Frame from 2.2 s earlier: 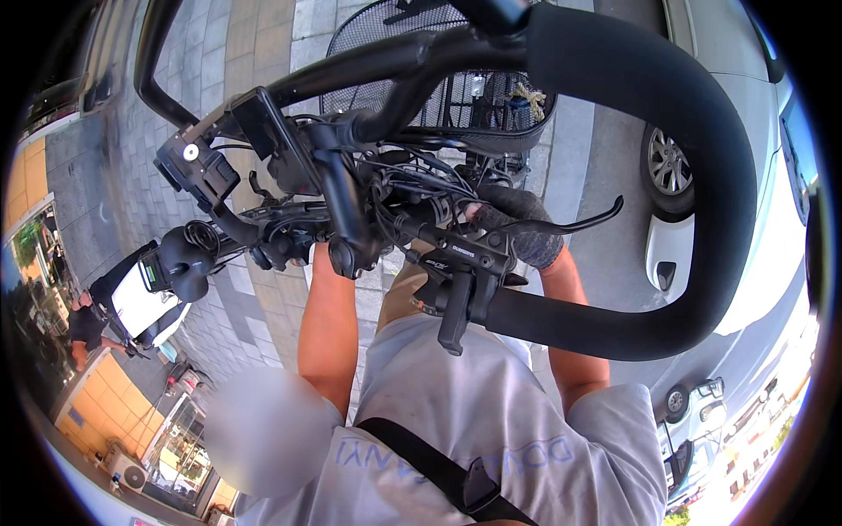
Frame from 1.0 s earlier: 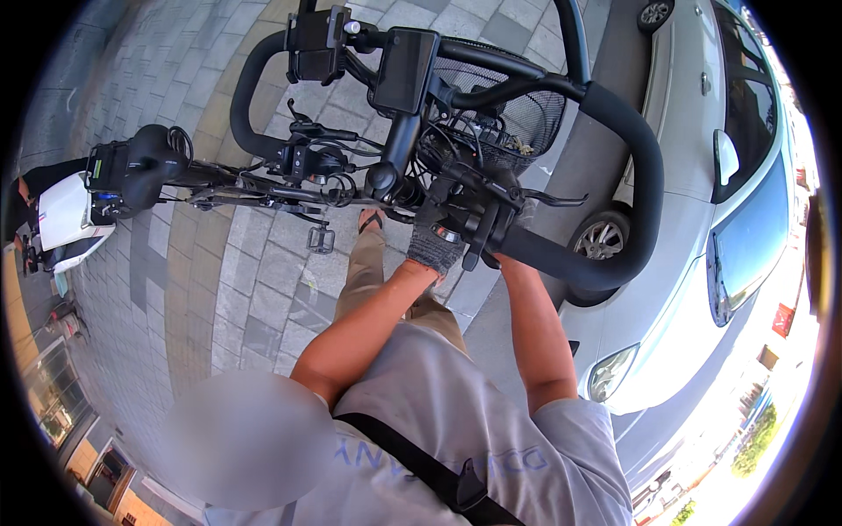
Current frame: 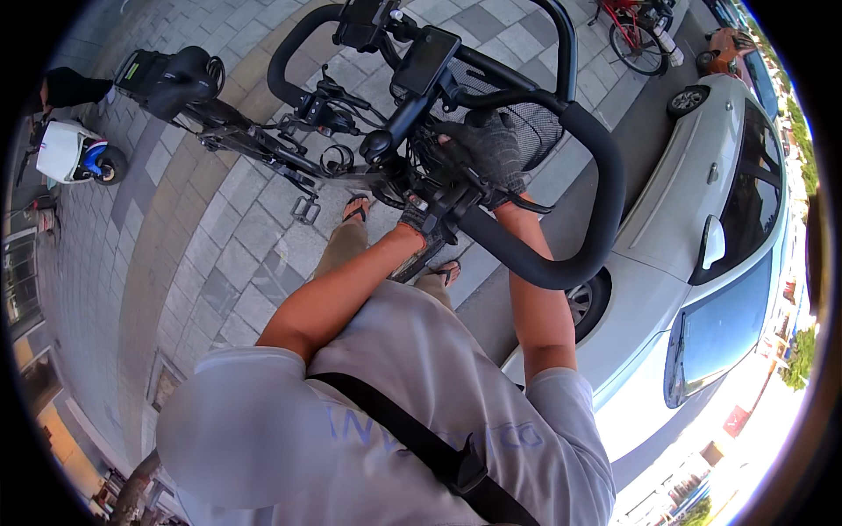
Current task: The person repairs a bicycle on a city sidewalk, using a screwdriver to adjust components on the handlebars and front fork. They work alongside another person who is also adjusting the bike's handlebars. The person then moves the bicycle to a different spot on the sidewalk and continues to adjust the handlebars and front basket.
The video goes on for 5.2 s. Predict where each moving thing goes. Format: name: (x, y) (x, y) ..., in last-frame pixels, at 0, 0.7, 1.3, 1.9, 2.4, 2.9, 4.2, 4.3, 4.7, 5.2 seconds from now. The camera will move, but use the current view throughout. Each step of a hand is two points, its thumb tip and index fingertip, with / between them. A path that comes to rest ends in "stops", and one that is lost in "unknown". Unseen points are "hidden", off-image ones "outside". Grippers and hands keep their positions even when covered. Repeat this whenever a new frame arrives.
left hand: (461, 219)/(468, 188) (463, 210)/(472, 188) (461, 199)/(472, 187) (456, 199)/(465, 178) (464, 224)/(471, 187) (456, 210)/(463, 184) (459, 207)/(467, 179) (457, 207)/(465, 179) (449, 207)/(456, 180) (442, 204)/(448, 179)
right hand: (446, 142)/(443, 125) (467, 145)/(461, 135) (509, 152)/(509, 138) (456, 176)/(458, 156) (452, 179)/(464, 157) (461, 174)/(464, 157) (476, 174)/(468, 181) (475, 175)/(468, 178) (472, 184)/(467, 179) (462, 177)/(463, 173)

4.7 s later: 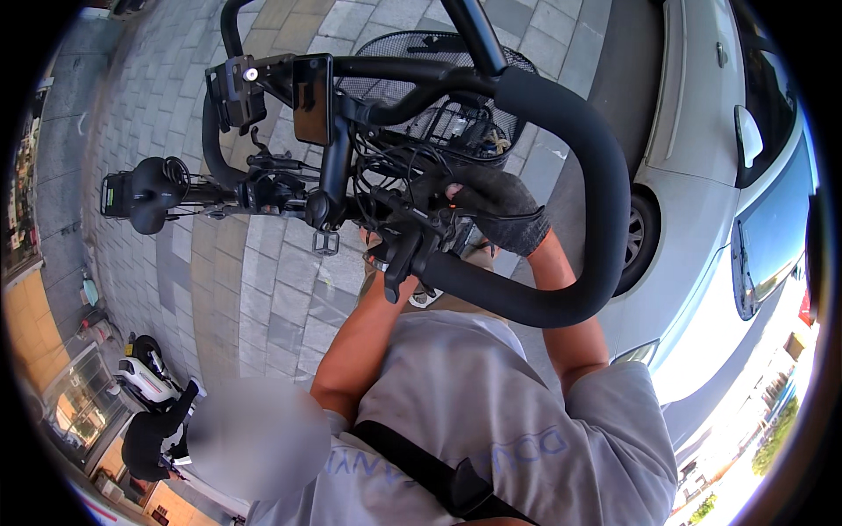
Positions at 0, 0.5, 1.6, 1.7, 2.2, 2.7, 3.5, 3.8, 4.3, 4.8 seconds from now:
black cable with orange connector: (441, 199) (427, 194) (460, 191) (462, 189) (467, 189) (471, 189) (462, 202) (453, 209) (456, 198) (459, 191)
left hand: (441, 218)/(438, 186) (433, 217)/(429, 188) (454, 207)/(451, 182) (454, 208)/(451, 185) (467, 210)/(462, 184) (468, 219)/(464, 183) (460, 218)/(454, 185) (450, 216)/(449, 188) (452, 216)/(452, 187) (451, 217)/(456, 191)
right hand: (452, 192)/(448, 184) (438, 188)/(440, 180) (478, 193)/(471, 177) (479, 192)/(473, 175) (482, 190)/(481, 179) (482, 188)/(482, 183) (459, 187)/(459, 173) (440, 217)/(437, 184) (478, 201)/(472, 185) (473, 190)/(469, 183)

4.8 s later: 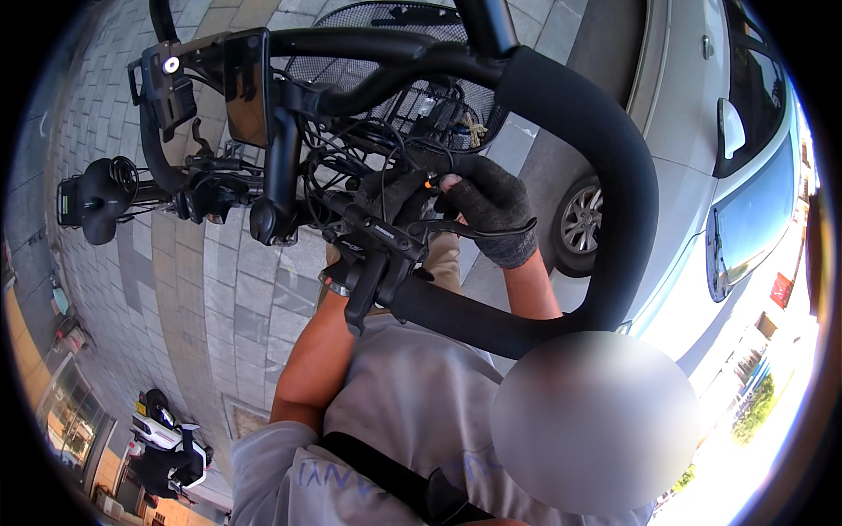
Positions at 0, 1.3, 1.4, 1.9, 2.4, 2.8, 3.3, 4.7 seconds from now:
right hand: (447, 184)/(441, 175) (447, 182)/(449, 179) (448, 185)/(447, 178) (452, 191)/(447, 176) (453, 199)/(441, 177) (436, 209)/(434, 181) (437, 193)/(430, 167) (524, 280)/(527, 282)

